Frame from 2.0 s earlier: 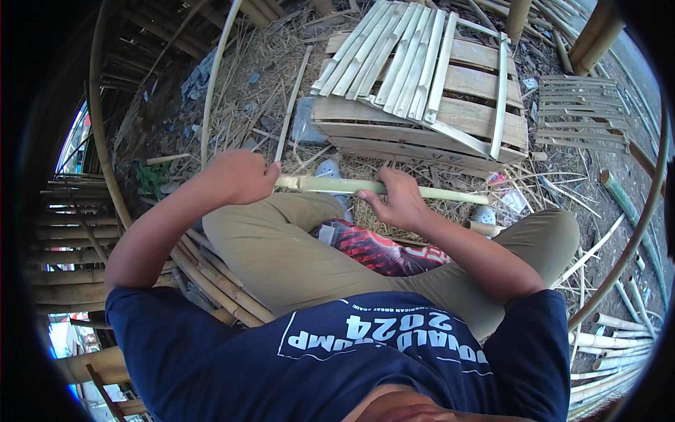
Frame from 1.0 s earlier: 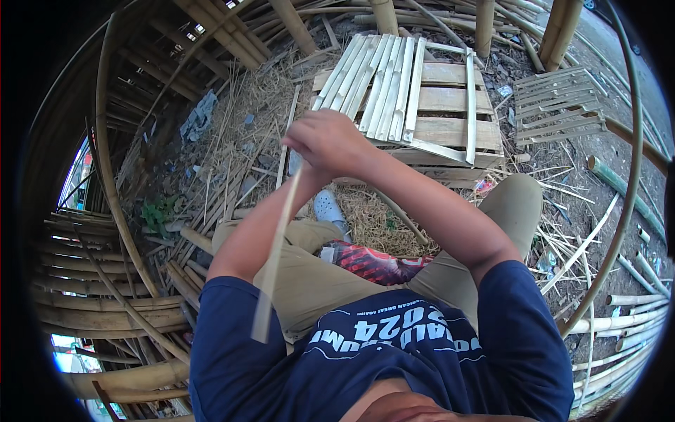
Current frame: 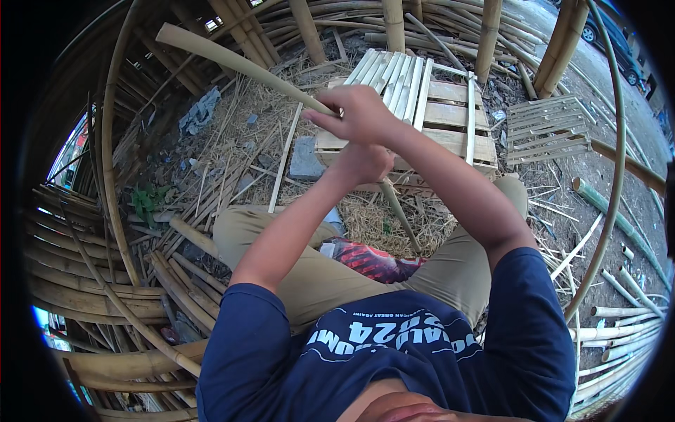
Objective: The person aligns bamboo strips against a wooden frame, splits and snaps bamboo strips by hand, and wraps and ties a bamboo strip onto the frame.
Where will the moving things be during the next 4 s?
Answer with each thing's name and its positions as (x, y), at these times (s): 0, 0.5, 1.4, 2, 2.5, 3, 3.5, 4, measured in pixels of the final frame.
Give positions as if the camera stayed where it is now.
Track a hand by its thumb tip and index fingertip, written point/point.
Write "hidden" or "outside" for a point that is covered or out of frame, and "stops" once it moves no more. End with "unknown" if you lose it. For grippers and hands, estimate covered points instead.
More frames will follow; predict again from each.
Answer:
green bamboo strip with frayed node: (388, 192) (392, 183) (412, 188) (409, 192) (388, 189) (353, 194) (376, 182) (405, 187)
pale bamboo strip piece: (253, 70) (317, 42) (402, 114) (489, 92) (469, 116) hidden hidden hidden
left hand: (389, 159)/(386, 147) (381, 157)/(380, 147) (420, 168)/(424, 167) (419, 163)/(425, 159) (381, 148)/(387, 138) (310, 156)/(315, 149) (359, 145)/(366, 140) (395, 161)/(396, 155)
right hand: (314, 128)/(332, 121) (331, 95)/(354, 105) (393, 102)/(400, 123) (478, 85)/(462, 105) (474, 116)/(455, 125) (579, 169)/(565, 168) (413, 58)/(442, 44) (388, 142)/(391, 131)

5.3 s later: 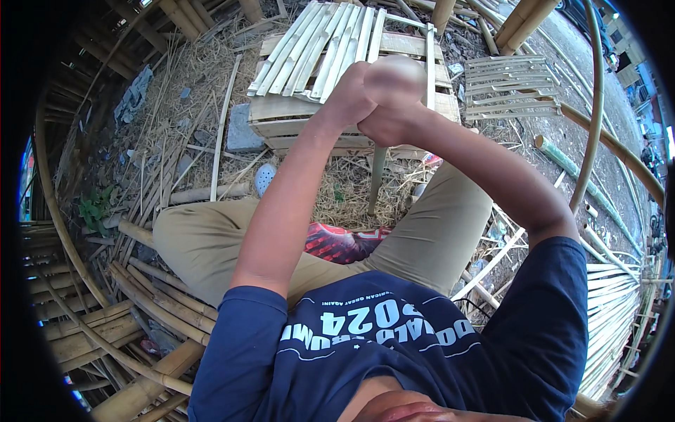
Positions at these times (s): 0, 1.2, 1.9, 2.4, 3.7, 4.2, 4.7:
green bamboo strip with frayed node: (380, 153) (389, 143) (373, 162) (339, 153) (304, 192) (309, 177) (340, 141)
left hand: (398, 72)/(412, 90) (401, 53)/(406, 75) (387, 71)/(392, 96) (313, 68)/(315, 85) (260, 192)/(231, 195) (273, 171)/(243, 177) (308, 136)/(278, 120)
right hand: (377, 126)/(381, 126) (385, 114)/(389, 108) (364, 127)/(365, 128) (338, 134)/(339, 147) (291, 179)/(304, 195) (300, 165)/(308, 180) (341, 106)/(336, 122)

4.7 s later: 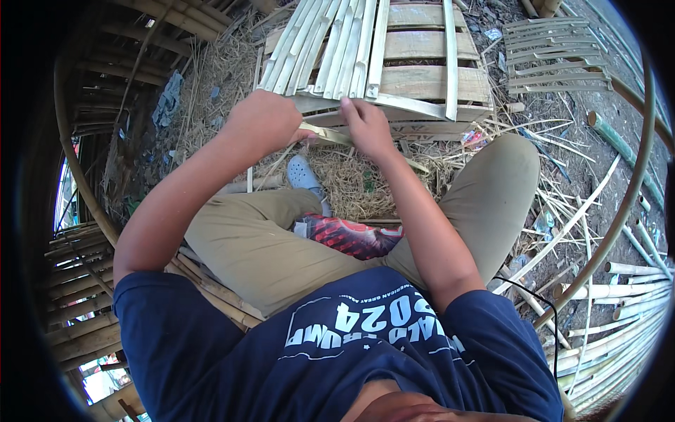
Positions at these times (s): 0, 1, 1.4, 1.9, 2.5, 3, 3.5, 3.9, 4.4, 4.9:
green bamboo strip with frayed node: (346, 139) (341, 132) (350, 137) (348, 153) (349, 155) (342, 160) (346, 155) (346, 153) (368, 155) (379, 165)
left hand: (304, 142)/(273, 130) (318, 135)/(285, 123) (327, 135)/(298, 125) (299, 137)/(273, 152) (308, 141)/(273, 157) (299, 141)/(271, 167) (311, 127)/(284, 163) (323, 156)/(286, 168) (321, 144)/(301, 171) (318, 168)/(317, 172)
right hand: (343, 100)/(347, 115) (344, 101)/(344, 129) (351, 108)/(357, 138) (329, 128)/(335, 151) (328, 131)/(337, 154) (321, 137)/(333, 159) (332, 132)/(341, 155) (342, 137)/(354, 159) (321, 120)/(320, 129) (275, 214)/(306, 142)

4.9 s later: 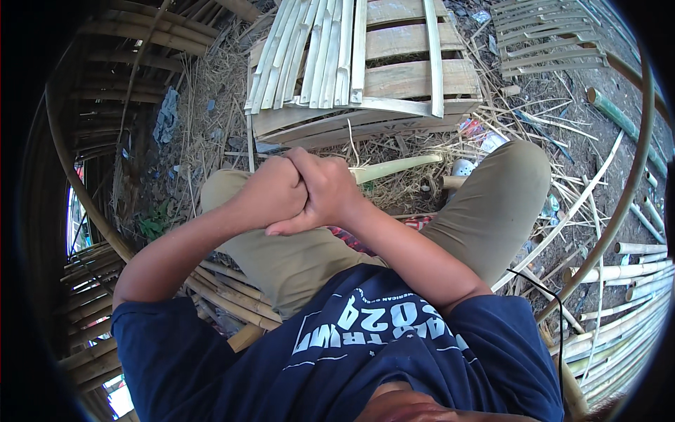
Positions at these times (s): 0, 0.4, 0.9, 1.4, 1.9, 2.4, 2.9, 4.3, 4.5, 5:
green bamboo strip with frayed node: (364, 174) (369, 171) (379, 162) (315, 161) (278, 58) (380, 40) (376, 63) (383, 65) (378, 65) (362, 82)
left hand: (306, 184)/(306, 186) (305, 188)/(310, 190) (316, 179)/(314, 183) (213, 190)/(209, 188) (168, 149)/(181, 159) (356, 145)/(370, 160) (380, 152)/(388, 159) (372, 150)/(383, 146) (372, 137)/(387, 145) (361, 82)/(375, 100)
right hand: (270, 232)/(290, 161) (272, 238)/(292, 171) (284, 223)/(301, 156) (364, 167)/(360, 149) (417, 16)/outside (381, 83)/(386, 84) (383, 93)/(386, 98) (400, 90)/(401, 88) (399, 78)/(395, 77) (386, 109)/(376, 103)

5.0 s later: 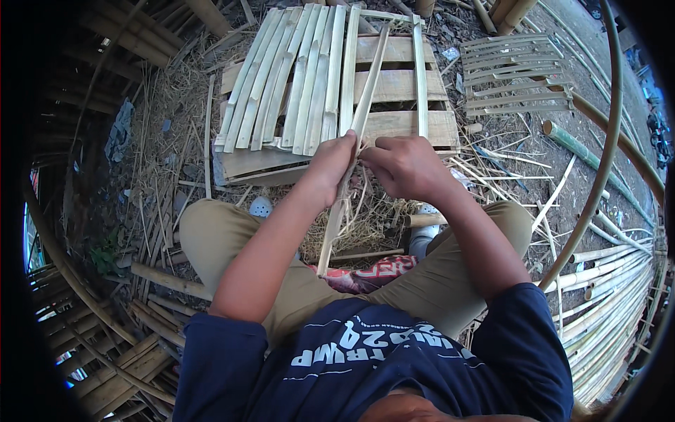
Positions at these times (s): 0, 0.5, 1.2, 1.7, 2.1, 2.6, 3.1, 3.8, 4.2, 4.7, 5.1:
green bamboo strip with frayed node: (355, 132) (351, 117) (164, 90) (357, 94) (350, 101) (259, 98) (283, 96) (325, 102) (344, 125) (366, 98) hidden
left hand: (353, 131)/(365, 150) (349, 98)/(359, 127) (187, 81)/(207, 76) (347, 111)/(341, 122) (342, 100)/(357, 123) (245, 83)/(269, 90) (262, 71)/(285, 78) (322, 91)/(336, 105) (343, 132)/(368, 100) (358, 94)/(371, 77) unknown
right hand: (381, 164)/(372, 158) (372, 162)/(382, 163) (402, 183)/(413, 189) (368, 150)/(377, 126) (364, 176)/(375, 165) (369, 201)/(392, 206) (380, 216)/(404, 217) (363, 186)/(371, 183) (390, 156)/(392, 162) (419, 115)/(412, 124) unknown

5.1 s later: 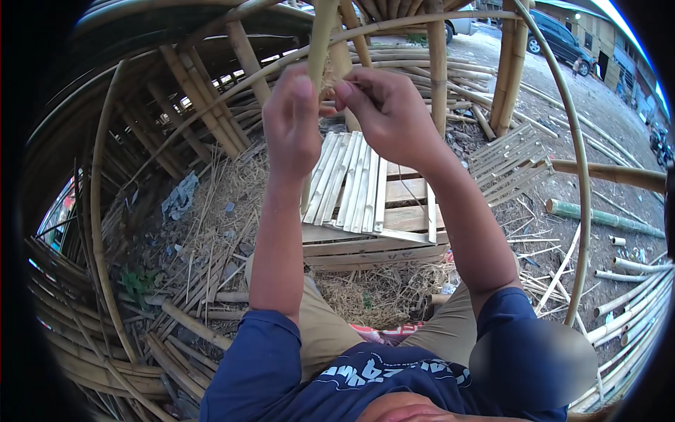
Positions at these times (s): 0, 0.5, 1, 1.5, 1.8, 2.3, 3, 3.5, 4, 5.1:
green bamboo strip with frayed node: (314, 95) (222, 132) (220, 196) (267, 223) (286, 227) (304, 221) (287, 230) (293, 237) stops
left hand: (308, 80)/(330, 72) (136, 13)/(189, 20) (172, 57)/(193, 74) (219, 101)/(243, 121) (250, 114)/(271, 136) (275, 112)/(294, 135) (251, 104)/(266, 135) (256, 105)/(264, 139) (258, 113)/(274, 135) (254, 112)/(267, 130)
right hand: (339, 89)/(333, 97) (204, 49)/(225, 73) (193, 116)/(212, 129) (245, 171)/(258, 181) (272, 184)/(283, 194) (318, 153)/(332, 152) (285, 176)/(304, 180) (288, 201)/(305, 206) (291, 200)/(325, 193) (277, 192)/(287, 210)

